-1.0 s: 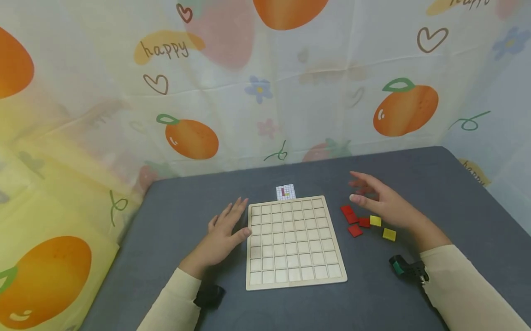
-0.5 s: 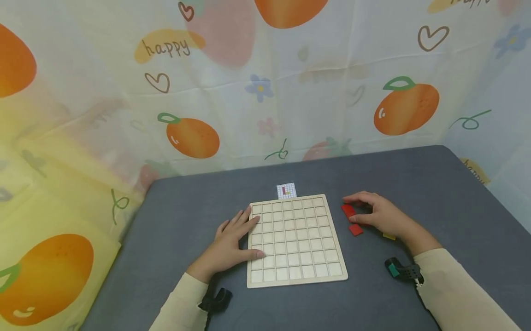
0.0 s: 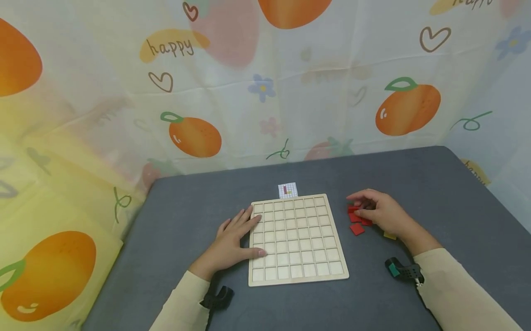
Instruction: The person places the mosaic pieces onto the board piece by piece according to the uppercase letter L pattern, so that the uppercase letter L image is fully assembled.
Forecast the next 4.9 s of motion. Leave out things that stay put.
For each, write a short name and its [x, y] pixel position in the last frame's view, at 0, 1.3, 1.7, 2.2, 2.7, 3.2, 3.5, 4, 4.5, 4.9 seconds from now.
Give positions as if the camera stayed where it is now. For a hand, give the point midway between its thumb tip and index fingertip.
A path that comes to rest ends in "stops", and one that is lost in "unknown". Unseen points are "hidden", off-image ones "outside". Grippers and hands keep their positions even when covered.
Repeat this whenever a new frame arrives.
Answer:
red square tile: [353, 210] [303, 210] [288, 207] [279, 212] stops
right hand: [345, 206] [297, 210] [282, 206] [275, 210] [273, 212] [273, 201] [287, 190] [319, 187] [351, 188] [349, 206]

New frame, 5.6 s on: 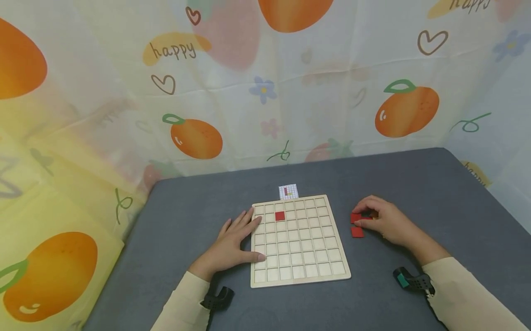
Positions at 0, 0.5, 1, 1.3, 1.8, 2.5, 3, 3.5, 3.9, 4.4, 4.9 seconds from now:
red square tile: [356, 218] [355, 212] [343, 213] [330, 219] [305, 220] [283, 219] [281, 224] stops
right hand: [348, 218] [348, 211] [337, 212] [325, 218] [300, 220] [279, 216] [276, 220] [275, 225] [272, 218] [292, 201] [327, 197]

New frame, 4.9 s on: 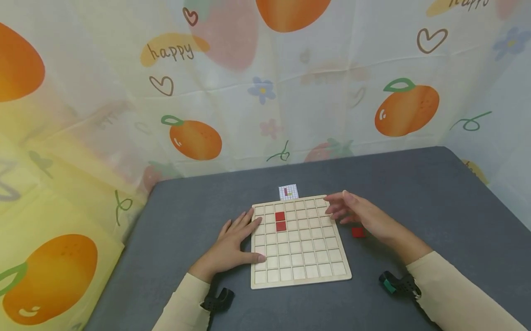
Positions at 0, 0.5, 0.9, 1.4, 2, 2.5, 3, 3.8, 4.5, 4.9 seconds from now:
red square tile: [368, 222] [368, 222] [368, 222] [368, 222] [369, 218] [365, 212] [346, 220] [303, 229] [282, 237] [281, 238]
right hand: [327, 197] [361, 191] [365, 199] [358, 224] [357, 220] [354, 213] [338, 216] [297, 227] [277, 234] [277, 236]

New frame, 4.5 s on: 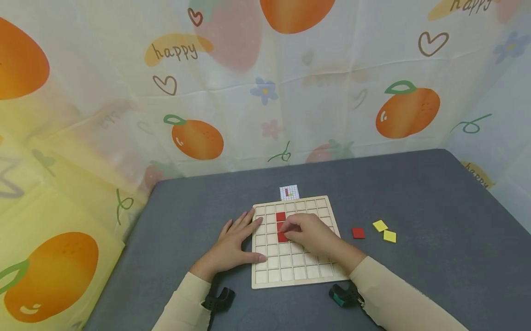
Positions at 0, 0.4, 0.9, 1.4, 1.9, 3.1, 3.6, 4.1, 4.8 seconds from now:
red square tile: [358, 233] [358, 233] [358, 233] [358, 233] [358, 233] [359, 237] [359, 237] [357, 231] [333, 227]
right hand: [278, 233] [278, 236] [276, 226] [307, 208] [353, 197] [351, 238] [350, 238] [347, 233] [326, 227]

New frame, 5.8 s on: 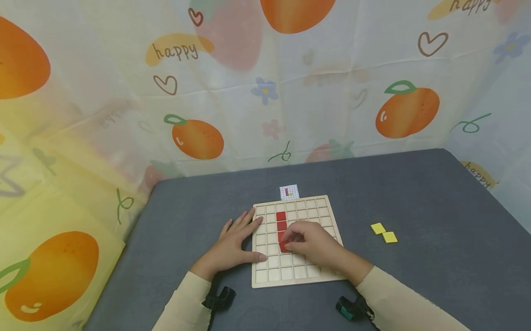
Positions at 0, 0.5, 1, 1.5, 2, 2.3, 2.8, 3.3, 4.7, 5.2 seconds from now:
yellow square tile: [377, 228] [377, 228] [377, 228] [377, 228] [377, 228] [377, 228] [377, 228] [376, 227] [350, 221] [329, 231]
right hand: [278, 244] [277, 246] [277, 249] [287, 227] [328, 210] [357, 196] [371, 206] [367, 224] [343, 219] [323, 228]

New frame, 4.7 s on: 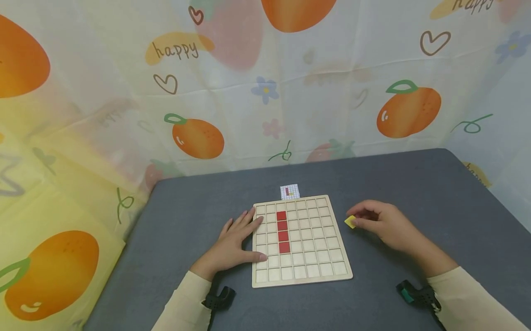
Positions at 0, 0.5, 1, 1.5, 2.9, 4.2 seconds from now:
yellow square tile: [351, 222] [330, 231] [305, 245] [295, 247] stops
right hand: [343, 219] [324, 228] [296, 240] [287, 243] [285, 237] [317, 213]

